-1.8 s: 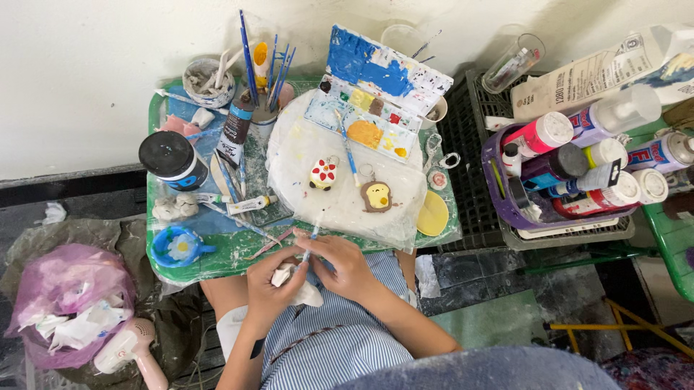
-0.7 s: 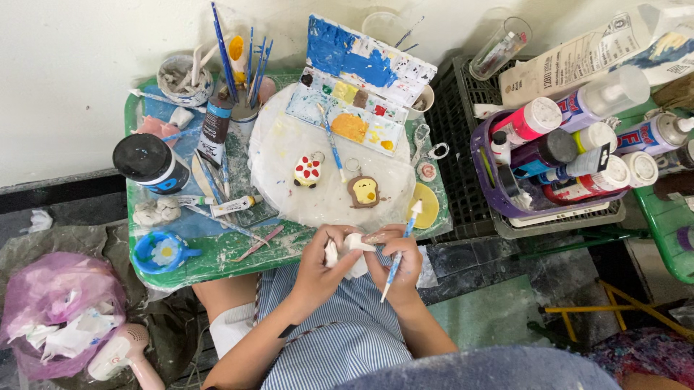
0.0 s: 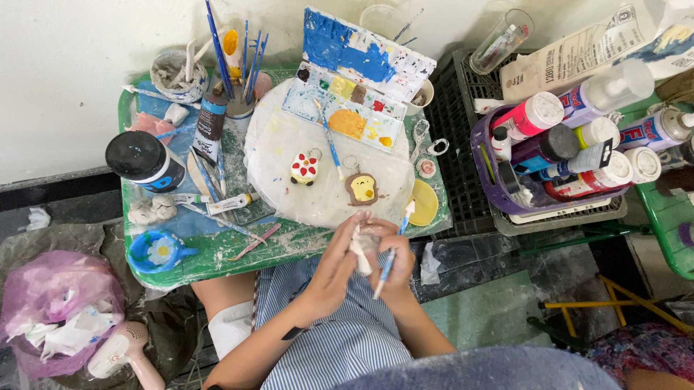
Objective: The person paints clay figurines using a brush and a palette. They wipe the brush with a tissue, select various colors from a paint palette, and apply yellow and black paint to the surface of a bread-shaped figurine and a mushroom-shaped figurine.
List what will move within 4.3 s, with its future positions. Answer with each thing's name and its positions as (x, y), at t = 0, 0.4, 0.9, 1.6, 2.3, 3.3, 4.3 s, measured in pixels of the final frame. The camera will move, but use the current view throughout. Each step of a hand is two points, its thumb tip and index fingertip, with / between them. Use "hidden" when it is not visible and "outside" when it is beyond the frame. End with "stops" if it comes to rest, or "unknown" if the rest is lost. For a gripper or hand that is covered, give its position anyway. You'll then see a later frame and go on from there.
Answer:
crumpled white tissue: (361, 249) (364, 248) (369, 249) (390, 252) (389, 254) hidden hidden
blue paintbrush with white ends: (395, 250) (417, 254) (420, 256) (428, 254) (416, 268) (388, 182) (379, 184)
left hand: (354, 253)/(359, 213) (368, 256)/(368, 234) (374, 260)/(366, 246) (375, 251)/(375, 241) (371, 241)/(370, 238) (351, 221)/(347, 206) (352, 219)/(347, 205)
right hand: (366, 248)/(382, 246) (378, 248)/(405, 252) (384, 244)/(410, 249) (387, 245)/(416, 248) (372, 248)/(397, 256) (367, 183)/(373, 170) (367, 188)/(374, 182)

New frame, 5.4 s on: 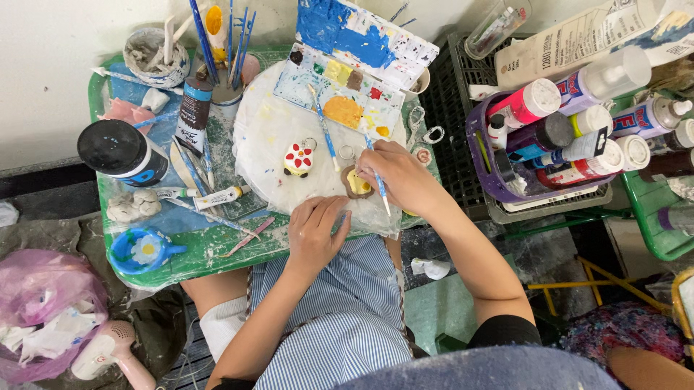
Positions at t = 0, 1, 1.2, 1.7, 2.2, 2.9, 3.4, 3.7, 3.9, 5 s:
crumpled white tissue: hidden hidden hidden hidden hidden hidden hidden (402, 185) (356, 232) (210, 189)
blue paintbrush with white ends: (376, 171) (377, 171) (377, 170) (375, 170) (385, 166) (384, 169) (402, 169) (445, 173) (396, 216) (402, 211)
left hand: (347, 215)/(343, 199) (345, 213)/(341, 200) (344, 214)/(341, 200) (344, 214)/(340, 200) (343, 214)/(339, 200) (341, 214)/(337, 201) (341, 214)/(339, 201) (338, 218)/(334, 203) (342, 245)/(331, 218) (213, 193)/(196, 185)
right hand: (359, 178)/(371, 172) (355, 180)/(372, 173) (356, 181)/(370, 174) (355, 181)/(369, 172) (364, 176)/(372, 162) (360, 177)/(370, 168) (367, 170)/(374, 162) (406, 166)/(426, 167) (364, 215)/(385, 210) (416, 199)/(401, 207)

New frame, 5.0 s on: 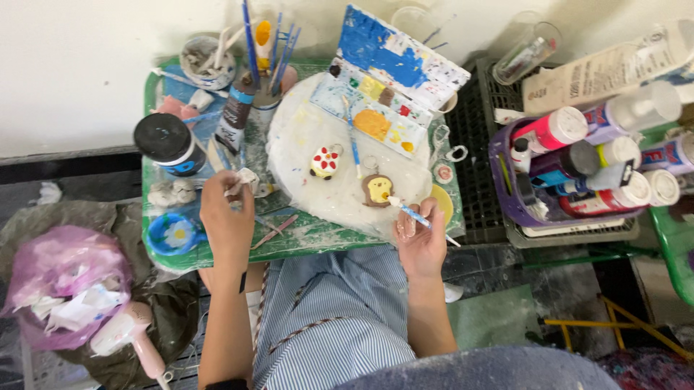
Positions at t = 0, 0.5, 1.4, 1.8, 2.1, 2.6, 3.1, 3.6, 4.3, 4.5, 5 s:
crumpled white tissue: (244, 181) (313, 234) (323, 243) (341, 244) (314, 239) (232, 164) (253, 220) (240, 174) (243, 177) (243, 177) (234, 175)
blue paintbrush with white ends: (423, 221) (357, 254) (385, 241) (383, 274) (379, 276) (284, 239) (282, 230) (281, 221) stops
left hand: (246, 185)/(232, 176) (298, 244)/(297, 228) (301, 252)/(298, 243) (323, 259)/(318, 245) (302, 258)/(293, 245) (230, 198)/(210, 173) (253, 240)/(240, 224) (241, 196)/(234, 184) (273, 217)/(269, 199) (267, 220)/(263, 201) (223, 184)/(218, 174)
right hand: (438, 211)/(422, 217) (339, 247)/(349, 242) (392, 228)/(388, 234) (366, 260)/(376, 257) (366, 265)/(379, 258) (302, 248)/(285, 227) (293, 237)/(280, 212) (302, 241)/(299, 220) (370, 213)/(367, 204) (364, 149)/(370, 140) (355, 147)/(363, 127)

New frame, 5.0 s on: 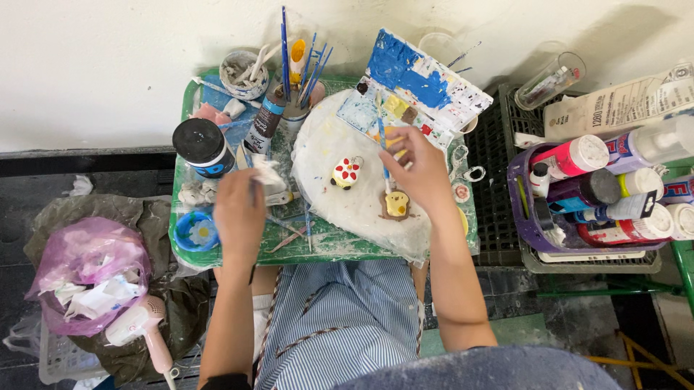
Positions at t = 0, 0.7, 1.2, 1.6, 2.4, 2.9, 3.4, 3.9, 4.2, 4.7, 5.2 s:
crumpled white tissue: (267, 175) (297, 217) (299, 218) (302, 221) (301, 223) (278, 222) (300, 228) (307, 237) (300, 234) stops
blue paintbrush with pale bristles: (383, 144) (335, 229) (330, 239) (331, 250) (331, 249) (335, 250) (349, 249) (354, 251) (345, 248) stops
left hand: (256, 184)/(252, 173) (292, 222)/(289, 209) (299, 226)/(294, 201) (305, 230)/(302, 216) (297, 224)/(295, 221) (264, 222)/(261, 216) (292, 227)/(296, 213) (313, 244)/(311, 224) (304, 236)/(305, 222) (296, 240)/(297, 222) (296, 235)/(295, 222)
right hand: (382, 159)/(393, 140) (346, 244)/(344, 228) (336, 253)/(333, 235) (328, 258)/(327, 243) (337, 262)/(331, 244) (349, 263)/(341, 246) (355, 259)/(355, 245) (354, 254)/(356, 248) (349, 251)/(353, 250) (348, 254)/(351, 251) (348, 257)/(346, 245)

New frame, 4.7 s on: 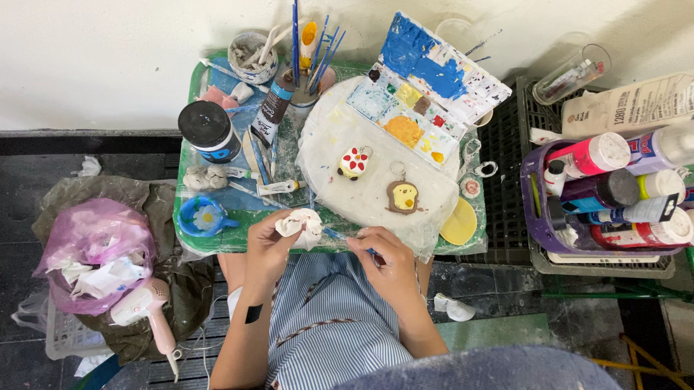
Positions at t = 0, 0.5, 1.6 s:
crumpled white tissue: (301, 226) (304, 225) (258, 196)
blue paintbrush with pale bristles: (349, 241) (350, 240) (429, 217)
left hand: (300, 230)/(301, 211) (300, 225)/(299, 211) (252, 198)/(250, 185)
right hand: (352, 245)/(356, 243) (352, 248)/(351, 236) (429, 223)/(430, 212)

